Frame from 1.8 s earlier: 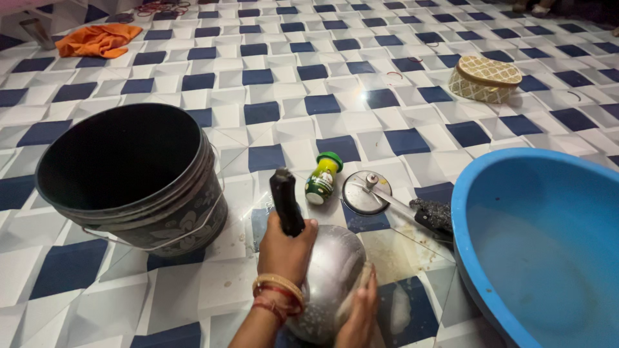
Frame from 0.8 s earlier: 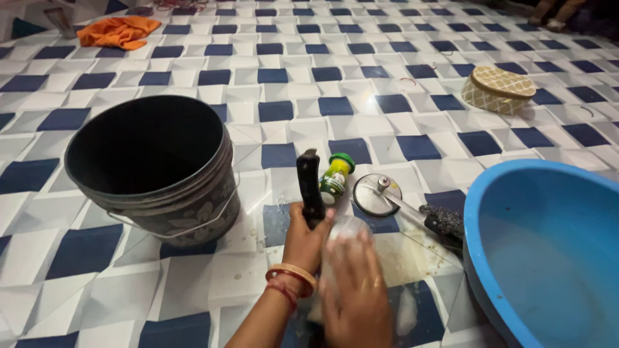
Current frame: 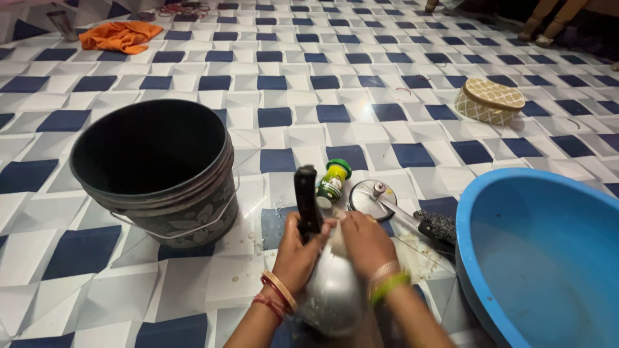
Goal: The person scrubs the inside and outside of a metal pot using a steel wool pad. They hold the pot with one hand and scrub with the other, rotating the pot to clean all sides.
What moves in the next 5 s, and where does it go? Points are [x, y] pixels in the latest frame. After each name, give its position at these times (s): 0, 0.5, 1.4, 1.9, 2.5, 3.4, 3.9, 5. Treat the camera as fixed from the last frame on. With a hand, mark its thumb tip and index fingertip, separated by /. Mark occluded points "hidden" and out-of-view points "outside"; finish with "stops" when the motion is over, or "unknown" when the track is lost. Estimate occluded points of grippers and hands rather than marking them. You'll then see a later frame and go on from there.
metal pressure cooker pot with black handle: [334, 285] [326, 292] [326, 276] [324, 271] [330, 259] [348, 265] [347, 272] [332, 294]
pale soapy scrubbing pad: [339, 238] hidden hidden hidden [342, 236] [391, 272] [394, 287] [331, 245]
left hand: [328, 227]/[317, 223] [341, 218]/[341, 225] [311, 192]/[313, 206] [293, 203]/[292, 213] [269, 212]/[276, 230] [286, 214]/[287, 228] [286, 209]/[283, 231] [323, 198]/[317, 210]
right hand: [343, 222]/[347, 221] [330, 235]/[329, 227] [330, 236]/[331, 226] [333, 232]/[335, 218] [347, 234]/[352, 219] [389, 230]/[371, 235] [385, 243]/[373, 238] [327, 251]/[323, 244]

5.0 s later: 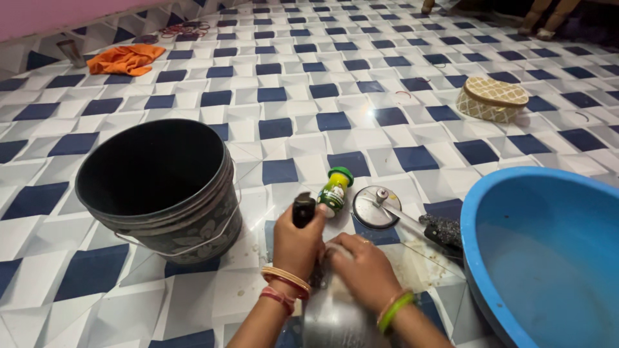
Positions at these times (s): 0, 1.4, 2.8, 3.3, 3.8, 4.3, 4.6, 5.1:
metal pressure cooker pot with black handle: [339, 304] [352, 305] [358, 324] [358, 314] [359, 311] [349, 294] stops
pale soapy scrubbing pad: [337, 253] [385, 279] [367, 295] [403, 295] [402, 286] [370, 306] [378, 263] [376, 265]
left hand: [325, 205]/[320, 218] [324, 253]/[325, 243] [360, 253]/[350, 272] [338, 251]/[329, 285] [347, 256]/[341, 268] [317, 235]/[319, 248] [319, 239]/[322, 257] [322, 239]/[322, 259]
right hand: [333, 259]/[329, 252] [378, 255]/[364, 261] [350, 247]/[343, 254] [391, 256]/[371, 263] [392, 251]/[375, 258] [387, 269]/[387, 247] [392, 241]/[378, 234] [394, 245]/[379, 238]

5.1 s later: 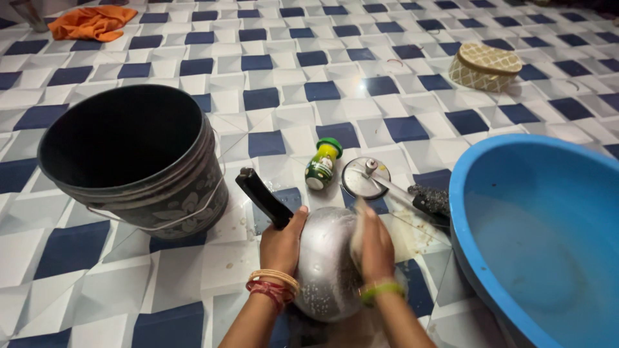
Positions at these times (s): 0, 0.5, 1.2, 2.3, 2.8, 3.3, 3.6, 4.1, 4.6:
metal pressure cooker pot with black handle: [329, 263] [331, 265] [334, 260] [338, 277] [339, 280] [340, 277] [334, 271] [322, 278] [320, 279]
pale soapy scrubbing pad: [358, 232] [365, 232] [357, 281] hidden [362, 243] [367, 252] [357, 255] [339, 261] [318, 268]
left hand: [303, 208]/[304, 228] [312, 210]/[309, 227] [305, 211]/[307, 229] [335, 218]/[326, 236] [334, 217]/[323, 246] [316, 207]/[313, 230] [349, 199]/[330, 220] [320, 198]/[319, 210] [315, 205]/[307, 226]
right hand: [375, 212]/[361, 206] [373, 209]/[360, 212] [366, 263]/[379, 242] [362, 246]/[351, 226] [366, 228]/[354, 226] [373, 234]/[363, 233] [348, 234]/[351, 223] [329, 221]/[335, 221] [328, 234]/[323, 230]

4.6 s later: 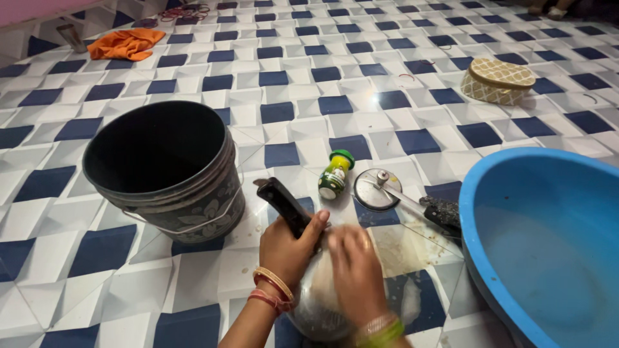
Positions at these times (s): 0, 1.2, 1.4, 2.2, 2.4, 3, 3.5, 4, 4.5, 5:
metal pressure cooker pot with black handle: [327, 286] [324, 294] [327, 290] [326, 298] [325, 294] [326, 284] [335, 286] [336, 292] [335, 282] [339, 278]
pale soapy scrubbing pad: [325, 276] [343, 241] [336, 244] [342, 244] [344, 244] [363, 242] [344, 237] [332, 252] [337, 245] hidden
left hand: [323, 215]/[316, 235] [349, 264]/[317, 221] [349, 273]/[320, 218] [344, 276]/[318, 216] [340, 271]/[312, 212] [329, 243]/[307, 216] [341, 238]/[306, 216] [326, 211]/[326, 203] [328, 207]/[332, 203] [350, 212]/[350, 221]
right hand: [335, 243]/[331, 240] [338, 219]/[325, 230] [334, 225]/[324, 232] [321, 229]/[318, 232] [331, 227]/[324, 235] [353, 222]/[335, 230] [352, 217]/[340, 222] [339, 243]/[343, 229] [338, 243]/[347, 225] [338, 264]/[345, 241]

